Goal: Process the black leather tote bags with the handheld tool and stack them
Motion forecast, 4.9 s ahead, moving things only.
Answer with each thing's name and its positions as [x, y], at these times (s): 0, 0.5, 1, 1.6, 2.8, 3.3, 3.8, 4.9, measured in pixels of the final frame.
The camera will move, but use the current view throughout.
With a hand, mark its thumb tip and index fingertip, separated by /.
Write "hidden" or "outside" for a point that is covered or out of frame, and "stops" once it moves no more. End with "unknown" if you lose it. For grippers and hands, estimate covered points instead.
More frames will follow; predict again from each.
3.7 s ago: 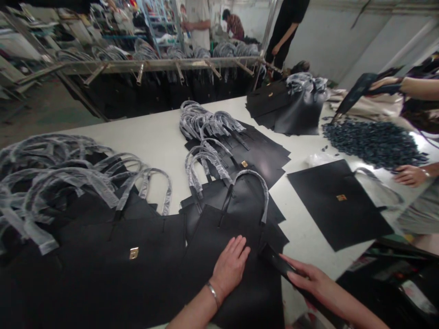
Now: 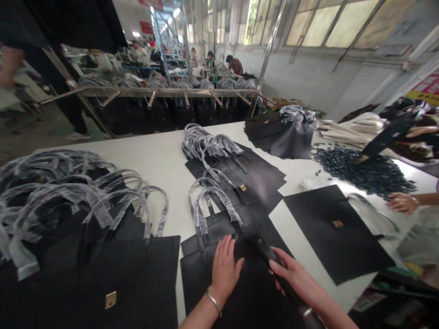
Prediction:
black handheld heat gun: [280, 272] [268, 263] [237, 281] hidden [231, 283] [208, 277] [210, 263] [343, 309]
black leather tote panel with gold clasp: [237, 291] [237, 291] [237, 291] [237, 291] [237, 291] [237, 291] [237, 291] [251, 291]
left hand: [238, 257]/[236, 240] [239, 258]/[238, 247] [242, 319]/[237, 288] [241, 316]/[238, 290] [245, 305]/[244, 287] [251, 299]/[251, 282] [238, 282]/[234, 270] [250, 265]/[252, 252]
right hand: [269, 261]/[266, 250] [257, 251]/[255, 242] [228, 277]/[224, 263] unknown

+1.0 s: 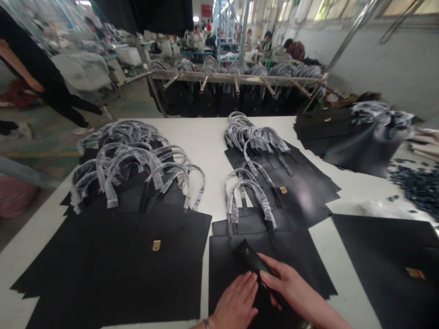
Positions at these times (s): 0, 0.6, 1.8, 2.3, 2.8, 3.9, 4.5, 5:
black handheld heat gun: [268, 279] hidden [259, 278] [238, 262] [243, 251] outside outside outside
black leather tote panel with gold clasp: [261, 288] [261, 288] [261, 288] [261, 288] [261, 288] [278, 294] [326, 300] [295, 299]
left hand: [261, 314]/[261, 284] [261, 311]/[262, 286] [267, 304]/[268, 286] [274, 301]/[277, 285] [263, 279]/[259, 266] [279, 269]/[283, 257] [304, 242]/[292, 243] [261, 214]/[256, 219]

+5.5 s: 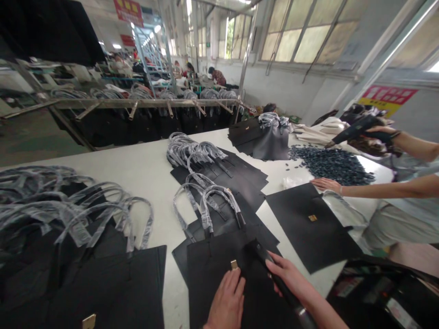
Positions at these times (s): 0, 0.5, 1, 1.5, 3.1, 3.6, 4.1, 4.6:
black handheld heat gun: [280, 281] [272, 268] [282, 252] [264, 269] [269, 265] [275, 269] [283, 274] [253, 274]
black leather tote panel with gold clasp: [240, 285] [240, 285] [240, 285] [240, 285] [171, 299] [94, 308] stops
left hand: [240, 296]/[247, 280] [240, 293]/[246, 277] [242, 293]/[245, 278] [246, 300]/[248, 280] [128, 267]/[115, 255] [218, 297]/[225, 276] [230, 304]/[235, 282] [230, 310]/[237, 292]
right hand: [264, 257]/[260, 249] [258, 245]/[256, 240] [267, 230]/[267, 234] [255, 259]/[253, 250] [269, 269]/[270, 255] [264, 256]/[266, 252] [274, 259]/[275, 253] [244, 271]/[243, 259]

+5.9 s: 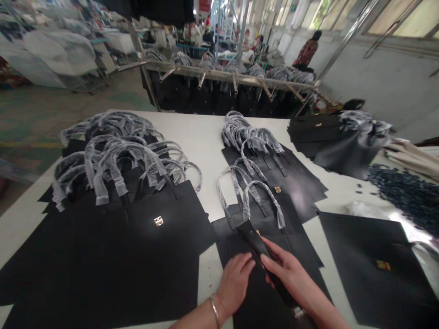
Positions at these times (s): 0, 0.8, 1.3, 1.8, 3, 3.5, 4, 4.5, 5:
black handheld heat gun: [268, 260] outside [324, 322] [303, 280] [311, 267] [301, 282] [308, 283] [301, 282] [314, 285]
black leather tote panel with gold clasp: [269, 274] [287, 296] [252, 271] [251, 269] hidden [252, 255] [255, 262] [254, 262] [252, 262]
left hand: [246, 273]/[253, 260] [318, 261]/[304, 255] [261, 291]/[269, 277] [266, 292]/[270, 275] unknown
right hand: [260, 255]/[257, 239] outside/[368, 307] [320, 304]/[307, 283] [285, 246]/[278, 241] [304, 263]/[293, 251] [282, 260]/[274, 251] [300, 265]/[291, 252] [288, 257]/[279, 250] [308, 259]/[302, 252]

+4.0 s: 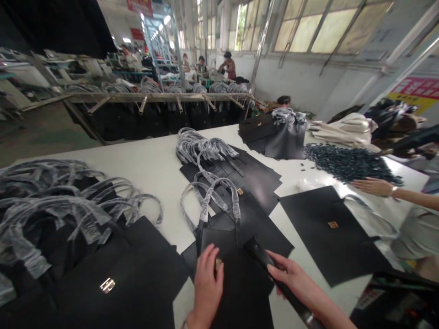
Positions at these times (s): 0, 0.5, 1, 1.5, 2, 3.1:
black handheld heat gun: [278, 277] [274, 278] [286, 275] [272, 255] [290, 271] [291, 285]
black leather tote panel with gold clasp: [231, 279] [232, 278] [231, 279] [229, 252] [239, 263] [238, 293]
left hand: [218, 264]/[218, 248] [208, 248]/[202, 229] [208, 245]/[205, 234] [206, 233]/[203, 226] [211, 245]/[207, 240] [247, 289]/[253, 267]
right hand: [266, 263]/[261, 251] [257, 258]/[252, 253] [275, 251]/[271, 245] [265, 245]/[262, 236] [278, 250]/[272, 240] [271, 262]/[264, 253]

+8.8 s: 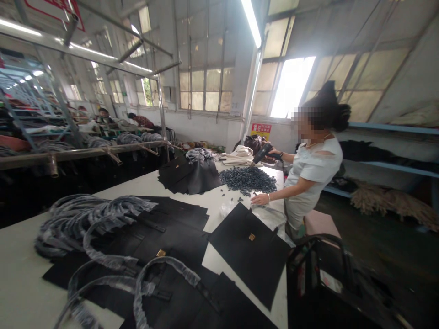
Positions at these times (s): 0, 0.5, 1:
black leather tote panel with gold clasp: [192, 315] [192, 315] outside

